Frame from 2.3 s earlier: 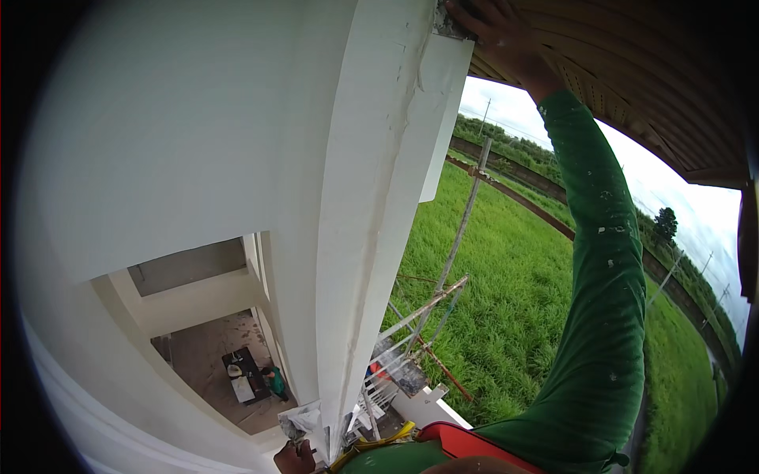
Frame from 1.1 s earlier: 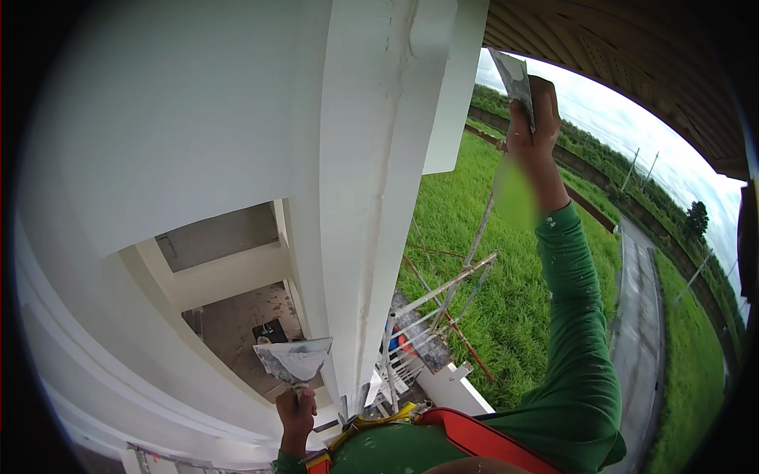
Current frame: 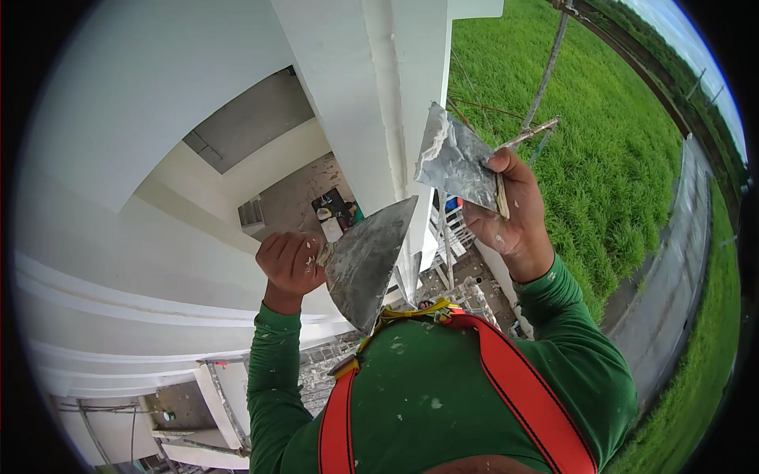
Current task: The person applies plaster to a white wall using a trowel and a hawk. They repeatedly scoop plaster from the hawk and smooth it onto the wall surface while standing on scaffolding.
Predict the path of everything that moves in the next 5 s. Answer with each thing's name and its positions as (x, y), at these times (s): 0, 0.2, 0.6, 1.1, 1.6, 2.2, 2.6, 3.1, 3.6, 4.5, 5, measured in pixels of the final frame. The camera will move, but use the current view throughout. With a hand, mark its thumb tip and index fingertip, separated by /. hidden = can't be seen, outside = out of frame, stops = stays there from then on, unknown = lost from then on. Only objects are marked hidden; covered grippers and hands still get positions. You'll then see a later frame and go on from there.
rectangular metal scraper with wooden grip: (459, 160) outside hidden hidden hidden hidden hidden hidden hidden hidden outside
wide triangular putty knife: (365, 261) (338, 235) (330, 269) (343, 272) (351, 264) (360, 260) (358, 263) (341, 260) (352, 236) (334, 264) (341, 267)
left hand: (311, 251)/(312, 242) (324, 255)/(313, 246) (332, 290)/(328, 290) (348, 293)/(346, 297) (354, 288)/(352, 288) (356, 282)/(357, 282) (355, 287)/(354, 284) (346, 287)/(348, 289) (360, 267)/(350, 272) (342, 292)/(338, 301) (347, 295)/(340, 305)
right hand: (493, 155)/(457, 141) (597, 6)/outside unknown

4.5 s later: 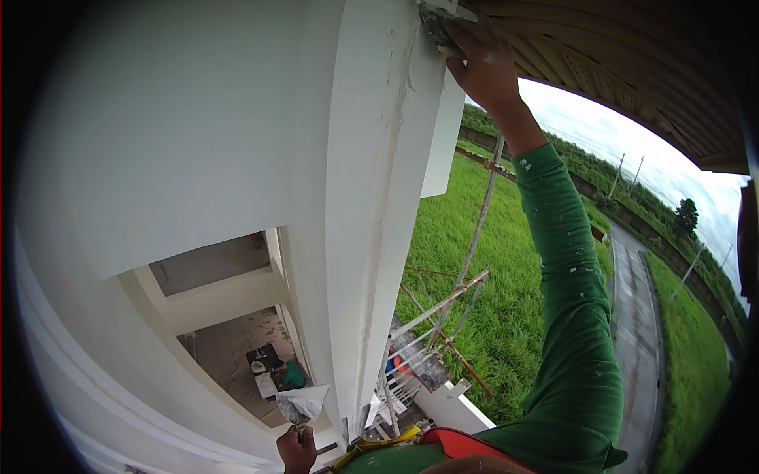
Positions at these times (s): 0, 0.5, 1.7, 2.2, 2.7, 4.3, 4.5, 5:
rectangular metal scraper with wooden grip: (440, 26) (430, 110) outside (458, 8) (439, 23) (399, 327) (365, 387) (355, 411)
wide triangular putty knife: (301, 405) (307, 409) (306, 404) (312, 409) (311, 409) (330, 382) (320, 378) (307, 392)
left hand: (309, 430)/(305, 438) (314, 433)/(307, 442) (316, 429)/(313, 442) (320, 434)/(315, 442) (319, 434)/(314, 440) (332, 417)/(337, 433) (326, 412)/(329, 430) (293, 407)/(287, 403)
right hand: (454, 54)/(447, 23) (437, 144)/(430, 105) outside outside (460, 48)/(444, 14) (409, 342)/(410, 333) (374, 392)/(365, 387) (374, 401)/(362, 401)

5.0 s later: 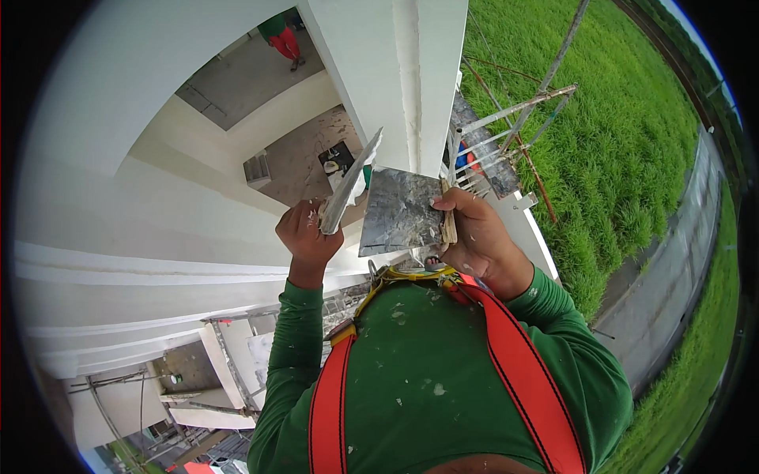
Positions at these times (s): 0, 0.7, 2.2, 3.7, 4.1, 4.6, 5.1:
rectangular metal scraper with wooden grip: (406, 213) outside hidden outside (453, 152) (492, 117) outside
wide triangular putty knife: (349, 187) (317, 214) (340, 226) (352, 165) (369, 151) (384, 216) (357, 226)
left hand: (331, 209)/(322, 205) (331, 233)/(328, 241) (359, 250)/(356, 262) (364, 206)/(377, 227) (387, 199)/(380, 199) (333, 216)/(329, 206) (354, 250)/(344, 247)
right hand: (433, 200)/(417, 198) (590, 16)/outside unknown

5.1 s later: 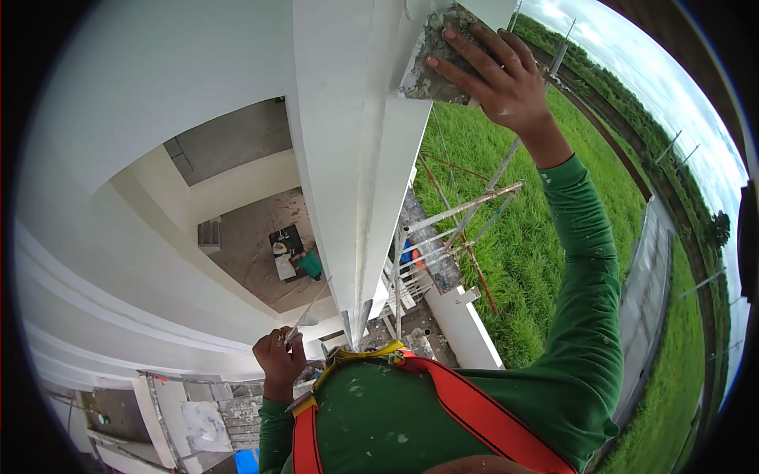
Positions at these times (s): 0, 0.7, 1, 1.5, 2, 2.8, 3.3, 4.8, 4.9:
rectangular metal scraper with wooden grip: (444, 57) (430, 44) (429, 46) (432, 50) (489, 85) (401, 288) (436, 100) (420, 84) (424, 85)
wide triangular putty knife: (302, 316) (295, 318) (297, 316) (299, 314) (287, 298) (359, 291) (314, 316) (310, 324) (309, 325)
left hand: (298, 336)/(290, 333) (294, 340)/(289, 339) (297, 339)/(291, 343) (298, 338)/(290, 344) (298, 326)/(291, 333) (307, 299)/(306, 288) (295, 335)/(289, 330) (300, 345)/(291, 343) (299, 346)/(289, 343)
right hand: (467, 69)/(431, 59) (460, 52)/(416, 49) (457, 49)/(412, 45) (454, 54)/(425, 42) (509, 96)/(490, 72) (414, 273)/(381, 266) (452, 116)/(427, 100) (438, 103)/(405, 95) (443, 103)/(411, 96)

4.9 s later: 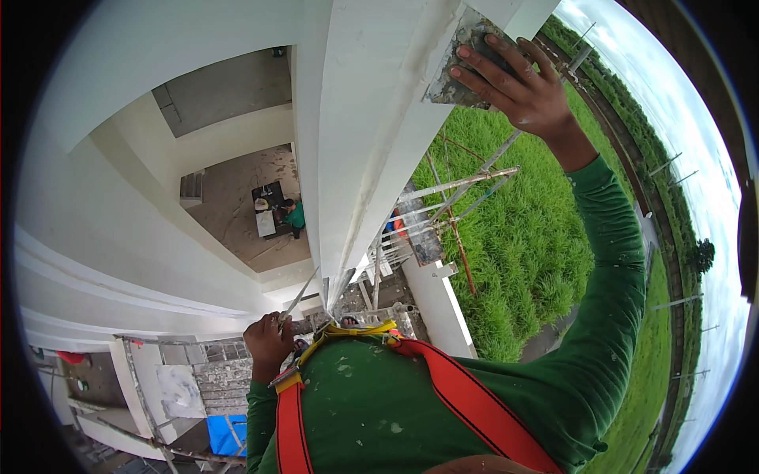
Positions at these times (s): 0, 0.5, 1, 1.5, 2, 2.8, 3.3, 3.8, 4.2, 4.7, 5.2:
rectangular metal scraper with wooden grip: (468, 62) (502, 107) (392, 273) (465, 181) (458, 103) (446, 87) (465, 91) outside hidden (477, 77) (427, 178)
wide triangular putty knife: (299, 297) (282, 290) (328, 247) (353, 304) (283, 299) (299, 299) (295, 298) (302, 291) (295, 293) (276, 295) (274, 277)
left hand: (287, 320)/(277, 316) (284, 315)/(277, 323) (331, 303)/(335, 319) (312, 303)/(309, 290) (285, 322)/(280, 325) (300, 322)/(293, 326) (294, 324)/(287, 326) (303, 315)/(297, 320) (297, 317)/(292, 323) (279, 321)/(273, 327) (282, 308)/(281, 314)
right hand: (484, 84)/(455, 70) (523, 115)/(510, 92) (391, 278)/(378, 265) (488, 204)/(479, 169) (453, 128)/(437, 116) (447, 116)/(425, 103) (468, 113)/(448, 102) (611, 27)/outside unknown

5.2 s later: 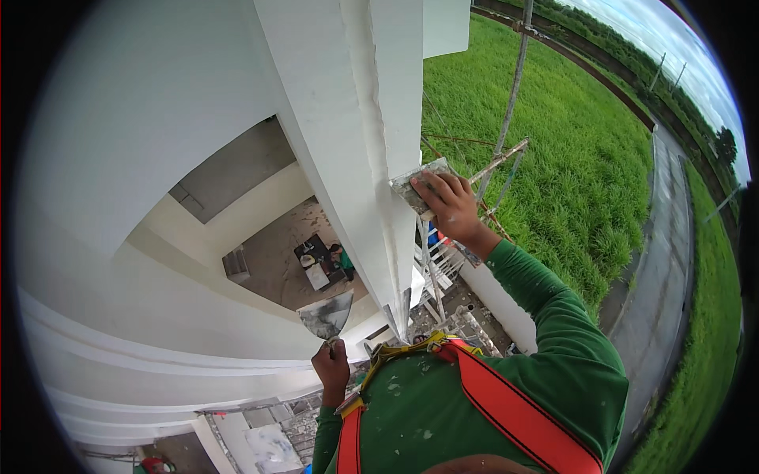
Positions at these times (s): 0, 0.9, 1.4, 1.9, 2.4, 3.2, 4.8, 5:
rectangular metal scraper with wooden grip: (422, 186) hidden outside outside (399, 41) (423, 227) (464, 6) outside
wide triangular putty knife: (326, 316) (314, 276) (302, 303) (311, 296) (311, 297) (329, 288) (320, 308) (325, 307)
left hand: (340, 341)/(342, 347) (332, 312)/(344, 319) (324, 333)/(338, 339) (329, 328)/(340, 336) (326, 331)/(338, 338) (345, 327)/(354, 333) (338, 338)/(346, 344) (342, 334)/(351, 341)

